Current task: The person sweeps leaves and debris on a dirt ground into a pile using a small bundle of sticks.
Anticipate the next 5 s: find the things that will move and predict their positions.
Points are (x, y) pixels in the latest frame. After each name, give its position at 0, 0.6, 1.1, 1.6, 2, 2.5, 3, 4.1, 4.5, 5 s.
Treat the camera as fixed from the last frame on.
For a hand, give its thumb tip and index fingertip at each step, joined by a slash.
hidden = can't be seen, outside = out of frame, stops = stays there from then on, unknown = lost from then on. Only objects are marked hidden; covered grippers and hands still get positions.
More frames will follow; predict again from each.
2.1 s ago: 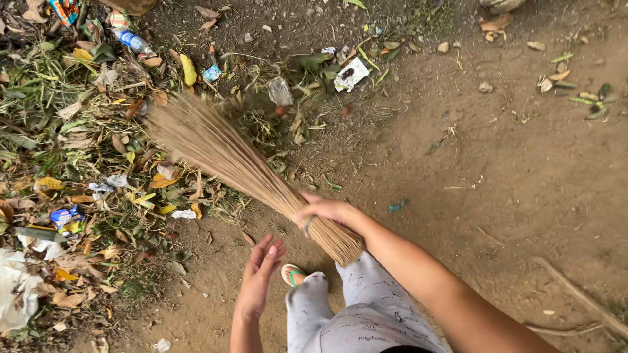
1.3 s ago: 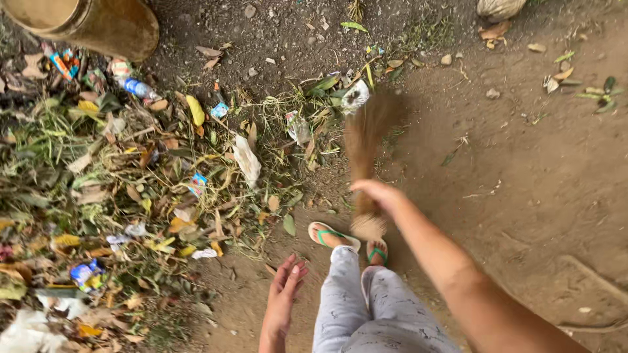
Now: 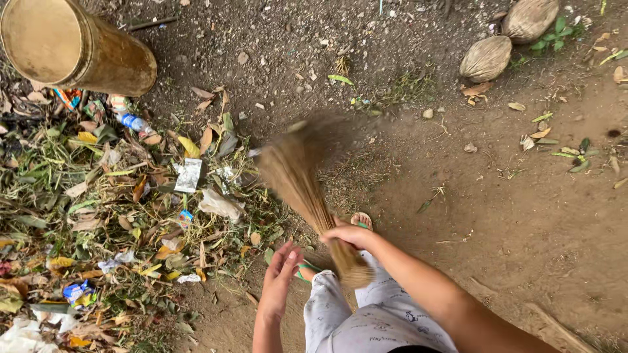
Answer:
stick broom: (310, 201) (451, 224) (364, 213) (376, 272) (415, 311) (317, 290) (295, 274) (272, 247) (256, 266) (226, 302)
left hand: (291, 254)/(290, 242) (309, 252)/(308, 238) (283, 267)/(285, 250) (275, 275)/(277, 259) (257, 302)/(260, 284) (247, 332)/(249, 311) outside/(194, 332) outside/(162, 341) (164, 345)/(174, 324) (170, 340)/(181, 318)
right hand: (323, 238)/(325, 224) (448, 255)/(438, 260) (338, 240)/(337, 240) (396, 320)/(401, 309) (405, 312)/(400, 310) (345, 331)/(340, 320) (278, 289)/(284, 283) (255, 255)/(261, 257) (269, 301)/(276, 302) (224, 315)/(227, 322)

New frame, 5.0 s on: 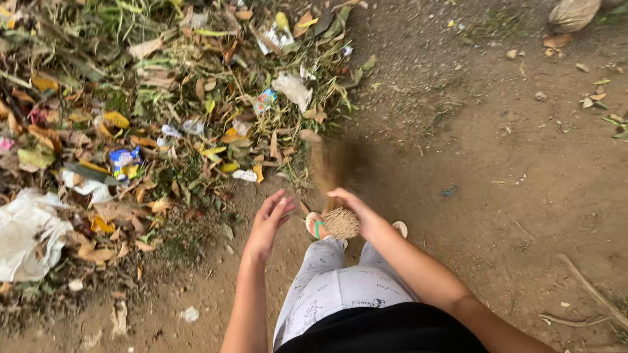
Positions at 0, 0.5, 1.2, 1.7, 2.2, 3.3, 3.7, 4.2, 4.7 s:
stick broom: (334, 184) (429, 189) outside outside outside outside outside outside outside
left hand: (283, 201)/(285, 191) (347, 177)/(348, 169) (481, 157)/(472, 150) (605, 155)/(591, 136) (544, 125)/(530, 107) (481, 74)/(457, 66) (481, 112)/(453, 108) (457, 74)/(439, 67) (456, 98)/(444, 89)
right hand: (332, 194)/(328, 204) (453, 220)/(436, 229) outside outside outside (611, 2)/(582, 9) (460, 4)/(450, 22) outside outside

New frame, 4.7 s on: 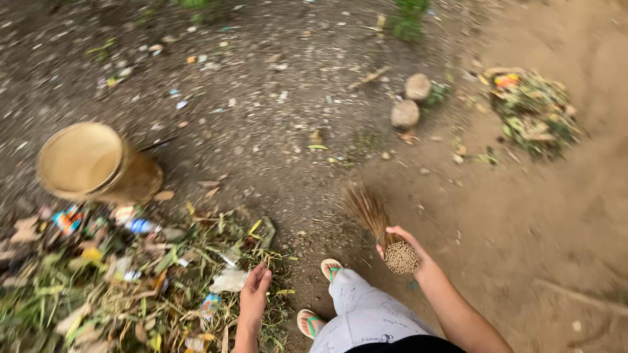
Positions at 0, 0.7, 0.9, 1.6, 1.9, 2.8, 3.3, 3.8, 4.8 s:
stick broom: (378, 226) (500, 189) (533, 163) (597, 48) (498, 97) (600, 40) outside outside outside
left hand: (268, 274)/(263, 264) (371, 195)/(363, 192) (439, 148)/(429, 144) (527, 105)/(510, 114) (507, 102)/(511, 118) (613, 51)/(609, 60) outside outside (575, 44)/(562, 52)
right hand: (390, 228)/(386, 236) (516, 187)/(506, 196) (548, 160)/(536, 170) (621, 70)/(603, 62) (511, 101)/(500, 105) outside outside outside outside

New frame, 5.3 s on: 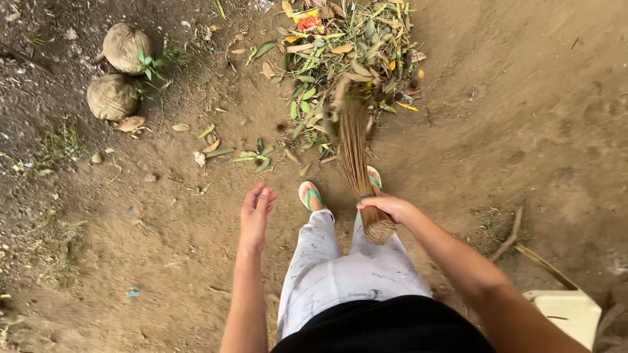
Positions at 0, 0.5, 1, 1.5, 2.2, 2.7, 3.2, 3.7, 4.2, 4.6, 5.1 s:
stick broom: (360, 176) (470, 143) (389, 125) (432, 95) (366, 146) (494, 96) (404, 151) (496, 105) (396, 152) (407, 126) (456, 110)
left hand: (265, 191)/(265, 184) (336, 154)/(331, 147) (345, 165)/(338, 160) (360, 141)/(351, 137) (351, 183)/(345, 176) (381, 155)/(374, 148) (412, 167)/(408, 170) (513, 106)/(521, 106) (422, 155)/(399, 154) (471, 138)/(424, 139) (462, 102)/(471, 99)
right hand: (361, 205)/(362, 189) (494, 178)/(485, 164) (400, 149)/(400, 144) (480, 118)/(465, 124) (391, 164)/(381, 156) (512, 118)/(507, 119) (449, 167)/(429, 147) (512, 123)/(509, 136) (436, 168)/(419, 147) (478, 153)/(457, 134) (543, 106)/(529, 95)

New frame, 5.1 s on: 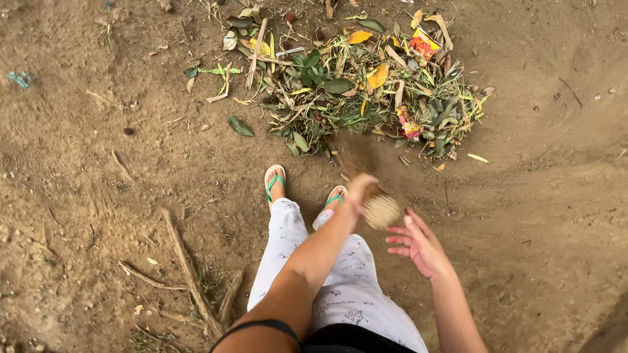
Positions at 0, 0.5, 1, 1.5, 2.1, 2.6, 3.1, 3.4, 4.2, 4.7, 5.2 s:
stick broom: (365, 176) (255, 139) (310, 154) (244, 82) (265, 152) (205, 122) (229, 117) (325, 236) (241, 177) (360, 252) (395, 248)
left hand: (373, 175)/(379, 179) (266, 157)/(252, 142) (299, 175)/(301, 165) (242, 91)/(238, 90) (246, 165)/(257, 167) (209, 141)/(206, 135) (245, 169)/(227, 151) (254, 170)/(251, 156) (246, 159)/(245, 143) (261, 138)/(260, 120) (351, 162)/(354, 141)
right hand: (408, 218)/(407, 209) (370, 206)/(371, 197) (367, 210)/(371, 202) (355, 212)/(363, 205) (335, 193)/(345, 186) (321, 175)/(331, 170) (241, 191)/(254, 172) (316, 283)/(305, 280) (246, 228)/(239, 222) (349, 272)/(342, 264) (374, 242)/(365, 240)

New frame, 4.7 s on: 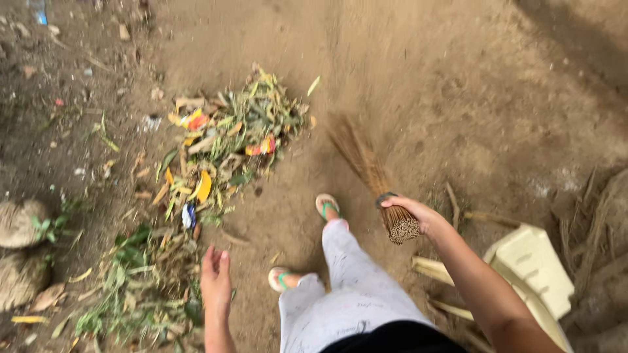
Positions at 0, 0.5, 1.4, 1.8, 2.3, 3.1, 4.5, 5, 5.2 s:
stick broom: (374, 181) (395, 130) (434, 53) (354, 120) (356, 99) (289, 195) (223, 175) (210, 213) (216, 199)
left hand: (224, 255)/(212, 246) (262, 182)/(245, 172) (311, 144)/(291, 138) (326, 150)/(304, 154) (313, 167)/(292, 170) (281, 283)/(262, 286) (243, 344)/(227, 351) outside outside
right hand: (386, 204)/(381, 201) (380, 153)/(376, 159) (432, 71)/(430, 80) (374, 126)/(377, 133) (381, 97)/(383, 107) (335, 180)/(343, 184) (233, 189)/(241, 187) (240, 190)/(251, 188) (242, 190)/(252, 187)

